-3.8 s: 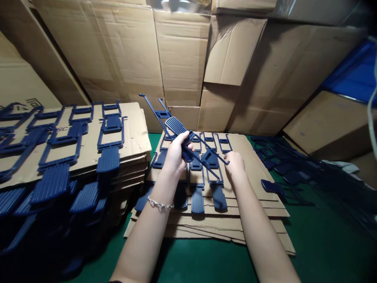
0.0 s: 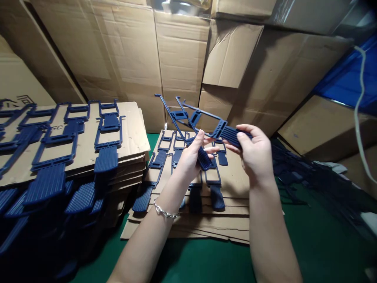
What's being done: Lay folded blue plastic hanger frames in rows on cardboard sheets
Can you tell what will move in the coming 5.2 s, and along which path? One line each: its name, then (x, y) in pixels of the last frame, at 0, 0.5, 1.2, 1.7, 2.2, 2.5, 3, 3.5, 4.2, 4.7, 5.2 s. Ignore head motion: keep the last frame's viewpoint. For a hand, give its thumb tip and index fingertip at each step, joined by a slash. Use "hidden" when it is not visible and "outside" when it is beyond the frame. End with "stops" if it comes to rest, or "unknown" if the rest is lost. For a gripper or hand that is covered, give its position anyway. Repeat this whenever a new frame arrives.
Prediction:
blue plastic hanger frame: (212, 127) (226, 151) (237, 172) (228, 180) stops
blue plastic hanger frame: (187, 134) (213, 131) (194, 125) (197, 126) (220, 147) (228, 146) (210, 137) (254, 150) (236, 151) stops
blue plastic hanger frame: (286, 193) (286, 193) (286, 193) (286, 193) (286, 193) (286, 193) (286, 193) (286, 193) (286, 193) (274, 182) (256, 164)
left hand: (205, 130)/(208, 138) (221, 149)/(216, 152) (208, 136)/(205, 139) (209, 138)/(207, 141) (229, 155)/(229, 165) (224, 165)/(224, 169) (212, 143)/(209, 152) (216, 148)/(218, 146) (213, 171)/(209, 176) (213, 172)/(208, 176) (222, 163)/(221, 160)
right hand: (239, 134)/(238, 128) (226, 134)/(227, 128) (230, 157)/(228, 152) (231, 169)/(229, 163) (219, 151)/(218, 164) (226, 140)/(227, 151) (217, 152)/(218, 139) (247, 162)/(252, 166) (239, 166)/(242, 159) unknown

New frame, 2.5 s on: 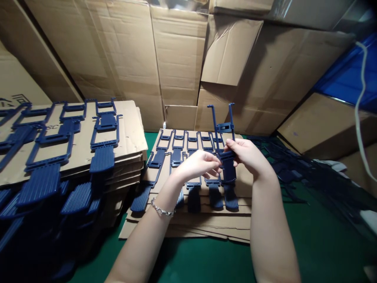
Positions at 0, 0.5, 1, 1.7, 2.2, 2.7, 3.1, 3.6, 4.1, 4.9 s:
blue plastic hanger frame: (226, 145) (208, 136) (253, 149) (235, 150) stops
blue plastic hanger frame: (285, 191) (285, 191) (285, 191) (285, 191) (276, 183) (260, 168) (230, 140) (217, 135) (220, 137) hidden
blue plastic hanger frame: hidden hidden hidden hidden hidden hidden hidden hidden (275, 165) (209, 149)
left hand: (222, 164)/(223, 168) (210, 142)/(208, 152) (214, 147)/(217, 145) (211, 170)/(208, 175) (211, 171)/(207, 176) (221, 162)/(220, 159) (210, 155)/(212, 157) (203, 150)/(203, 155) (205, 153)/(205, 156) (204, 136)/(215, 140)
right hand: (224, 139)/(226, 150) (215, 151)/(216, 138) (246, 161)/(251, 165) (238, 165)/(241, 158) unknown

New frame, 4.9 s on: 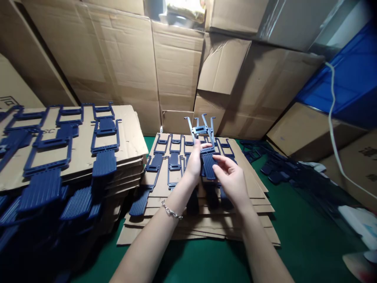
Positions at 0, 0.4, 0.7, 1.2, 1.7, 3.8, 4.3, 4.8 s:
blue plastic hanger frame: (216, 153) (216, 153) (216, 153) (216, 153) (216, 153) (238, 165) (238, 164) (238, 159)
blue plastic hanger frame: (224, 181) (224, 181) (224, 181) (224, 181) (224, 181) (252, 199) (253, 196) (253, 190)
blue plastic hanger frame: (227, 151) (227, 151) (227, 151) (227, 151) (227, 151) (253, 166) (252, 165) (253, 160)
blue plastic hanger frame: (204, 145) (224, 161) (222, 162) (202, 152) (247, 176) (275, 205) (275, 200) (277, 195)
blue plastic hanger frame: (207, 153) (231, 162) (252, 168) (242, 184) hidden (234, 196) (234, 193) (234, 187)
flat brown cardboard sheet: (199, 166) (199, 166) (199, 166) (199, 166) (199, 166) (216, 175) (216, 173) (216, 168)
left hand: (203, 141)/(212, 145) (226, 156)/(231, 171) (223, 153)/(224, 168) (205, 145)/(204, 148) (261, 189)/(256, 183) (160, 203)/(163, 203) (170, 202)/(171, 198) (169, 188)/(171, 185)
right hand: (214, 164)/(212, 157) (223, 172)/(215, 166) (253, 184)/(247, 181) (253, 195)/(257, 190) (247, 194)/(251, 178) (283, 204)/(282, 198) (279, 200)/(277, 189) (280, 196)/(282, 191)

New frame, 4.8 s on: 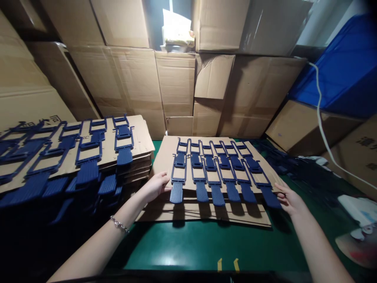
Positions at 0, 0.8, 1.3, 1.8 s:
blue plastic hanger frame: (233, 154) (232, 150) (223, 153) (222, 152)
blue plastic hanger frame: (243, 178) (248, 170) (232, 175) (232, 177)
blue plastic hanger frame: (247, 155) (248, 149) (234, 152) (233, 152)
blue plastic hanger frame: (262, 180) (267, 167) (248, 174) (246, 177)
blue plastic hanger frame: (228, 177) (230, 169) (219, 174) (219, 176)
left hand: (173, 178)/(174, 176) (165, 170)/(168, 167) (164, 182)/(166, 179) unknown
right hand: (273, 185)/(275, 181) (281, 170)/(281, 166) (270, 176)/(269, 170) (263, 178)/(261, 177)

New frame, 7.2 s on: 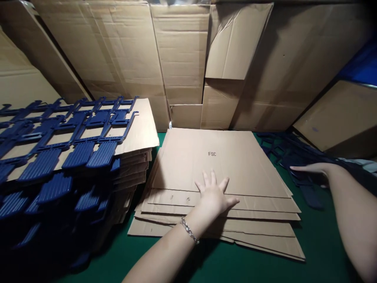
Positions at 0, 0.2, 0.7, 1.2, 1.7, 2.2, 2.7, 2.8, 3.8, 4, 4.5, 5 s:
pair of blue hanger frames: (307, 182) (307, 182) (313, 167) (317, 157) (222, 147) (195, 147) (181, 143) (182, 143) (186, 142) stops

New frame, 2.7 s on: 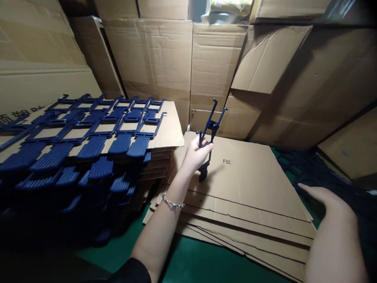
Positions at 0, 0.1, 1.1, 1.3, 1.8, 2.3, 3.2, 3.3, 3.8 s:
pair of blue hanger frames: (206, 145) (207, 145) (210, 144) (212, 144) (214, 144) (213, 144) (222, 164) (226, 168) (232, 176)
pair of blue hanger frames: hidden hidden hidden hidden hidden (311, 193) (296, 145) (281, 150) (237, 168)
left hand: (213, 145)/(202, 148) (213, 144)/(201, 147) (217, 145)/(204, 147) (219, 145)/(205, 147) (220, 145)/(207, 147) (220, 146)/(206, 147) (226, 151)/(221, 149) (227, 149)/(227, 150) (241, 158)/(238, 154)
right hand: (297, 181)/(303, 186) (302, 181)/(317, 188) (312, 181)/(333, 196) (312, 183)/(333, 196) unknown

